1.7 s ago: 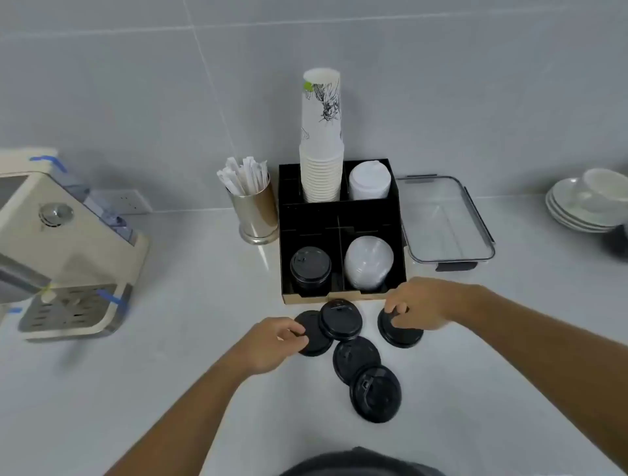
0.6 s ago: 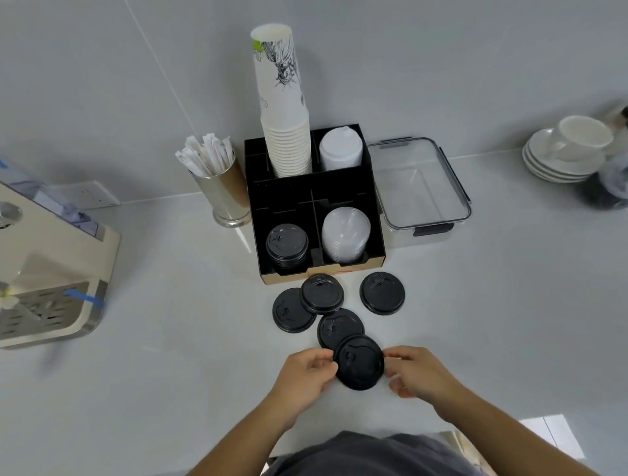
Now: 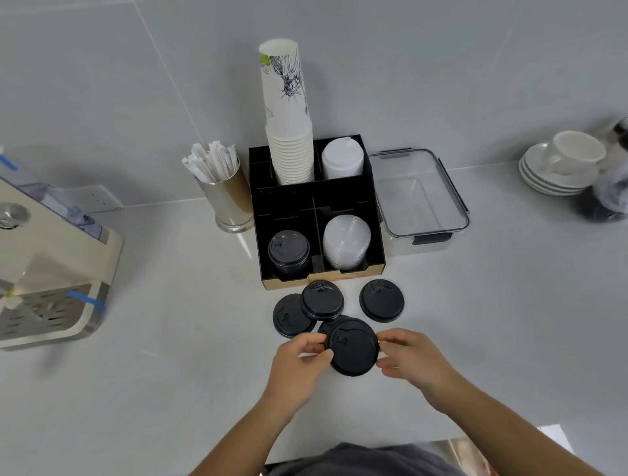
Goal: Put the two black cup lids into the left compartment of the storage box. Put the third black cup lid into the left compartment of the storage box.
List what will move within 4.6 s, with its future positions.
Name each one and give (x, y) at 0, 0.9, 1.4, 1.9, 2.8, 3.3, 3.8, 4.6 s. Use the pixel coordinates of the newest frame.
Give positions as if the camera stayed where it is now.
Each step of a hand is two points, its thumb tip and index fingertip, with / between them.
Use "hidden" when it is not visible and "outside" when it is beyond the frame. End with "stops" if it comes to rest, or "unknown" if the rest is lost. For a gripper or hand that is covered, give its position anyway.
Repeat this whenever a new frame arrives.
black cup lid: (352, 346) (317, 273) (298, 255) (287, 245) stops
left hand: (333, 351)/(331, 339) (296, 284)/(291, 274) (281, 265)/(279, 257) (274, 261)/(272, 251) (277, 264)/(273, 250) (280, 266)/(268, 253) (291, 298)/(291, 292) (306, 303)/(301, 297)
right hand: (383, 345)/(371, 345) (341, 272)/(321, 258) (321, 248)/(310, 250) (307, 237)/(305, 226) (300, 237)/(297, 229) (304, 232)/(301, 230) (335, 276)/(343, 291) (340, 295)/(333, 297)

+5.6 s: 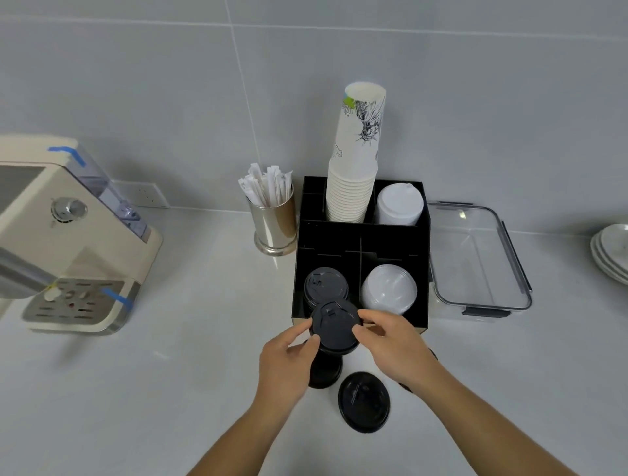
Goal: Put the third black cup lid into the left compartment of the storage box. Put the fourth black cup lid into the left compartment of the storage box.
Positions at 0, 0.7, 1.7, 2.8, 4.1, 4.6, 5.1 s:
black cup lid: (337, 326) (324, 287) (323, 284) (325, 286) (325, 286) hidden hidden
black cup lid: (325, 367) (325, 367) (325, 367) (325, 367) (317, 347) (325, 292) (328, 283)
left hand: (319, 335)/(320, 315) (311, 309)/(328, 294) (315, 304)/(328, 291) (293, 375)/(296, 381) (293, 361)/(307, 344) (302, 304)/(307, 287) (302, 295)/(317, 280)
right hand: (353, 325)/(349, 310) (322, 310)/(331, 272) (321, 304)/(327, 277) (356, 353)/(363, 355) (343, 346)/(335, 334) (349, 302)/(344, 286) (349, 292)/(340, 287)

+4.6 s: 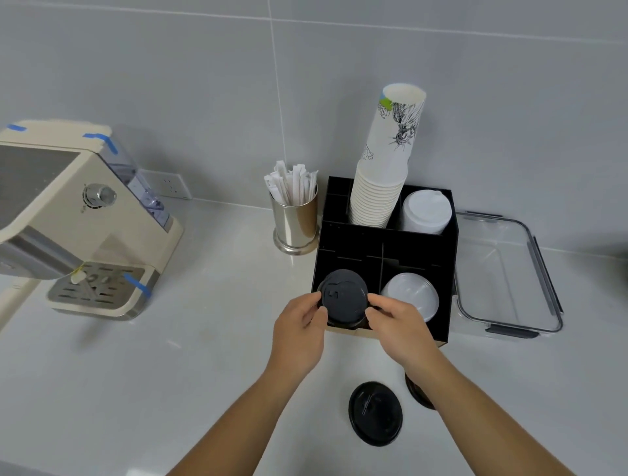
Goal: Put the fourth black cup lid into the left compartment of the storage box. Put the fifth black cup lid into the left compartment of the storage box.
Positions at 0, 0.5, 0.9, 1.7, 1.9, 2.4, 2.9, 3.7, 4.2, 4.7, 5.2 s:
black cup lid: (375, 413) (375, 413) (375, 413) (375, 413) (375, 413) (375, 413) (381, 415) (372, 343) (350, 296) (347, 287) (345, 288)
left hand: (322, 308)/(327, 290) (321, 298)/(336, 284) (322, 300)/(340, 283) (323, 313)/(326, 318) (329, 336)/(337, 328) (350, 392)/(348, 403) (360, 412)/(367, 414) (348, 342)/(353, 323) (329, 304)/(339, 286) (330, 295)/(330, 276) (327, 297)/(337, 278)
right hand: (370, 309)/(364, 292) (369, 299)/(359, 293) (367, 299)/(363, 287) (378, 313)/(378, 316) (392, 335)/(387, 321) (412, 412)/(408, 398) (408, 437)/(402, 435) (397, 356)/(389, 346) (378, 302)/(371, 292) (369, 294)/(370, 282) (367, 299)/(366, 281)

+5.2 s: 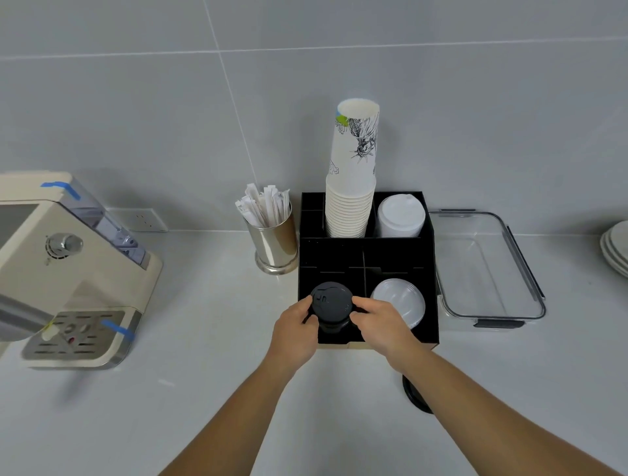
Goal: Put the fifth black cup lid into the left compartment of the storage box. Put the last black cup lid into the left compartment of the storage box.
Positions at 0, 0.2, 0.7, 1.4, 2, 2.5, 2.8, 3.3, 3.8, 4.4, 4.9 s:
black cup lid: (416, 395) (416, 395) (416, 395) (416, 395) (437, 384) (429, 390) (415, 386) (378, 363) (341, 313) (330, 300) (330, 300)
left hand: (313, 315)/(321, 294) (313, 315)/(325, 292) (313, 340)/(319, 333) (358, 383)/(362, 384) (415, 390)/(418, 390) (416, 393)/(411, 379) (399, 398)/(401, 384) (364, 378)/(362, 367) (326, 329)/(320, 314) (312, 316)/(316, 302) (315, 306)/(321, 312)
right hand: (353, 312)/(351, 293) (352, 314)/(350, 296) (377, 334)/(368, 331) (470, 395)/(459, 387) (465, 398)/(454, 392) (460, 399)/(447, 386) (449, 394)/(436, 380) (406, 366)/(398, 350) (354, 321)/(350, 305) (333, 314)/(343, 289) (332, 313)/(342, 287)

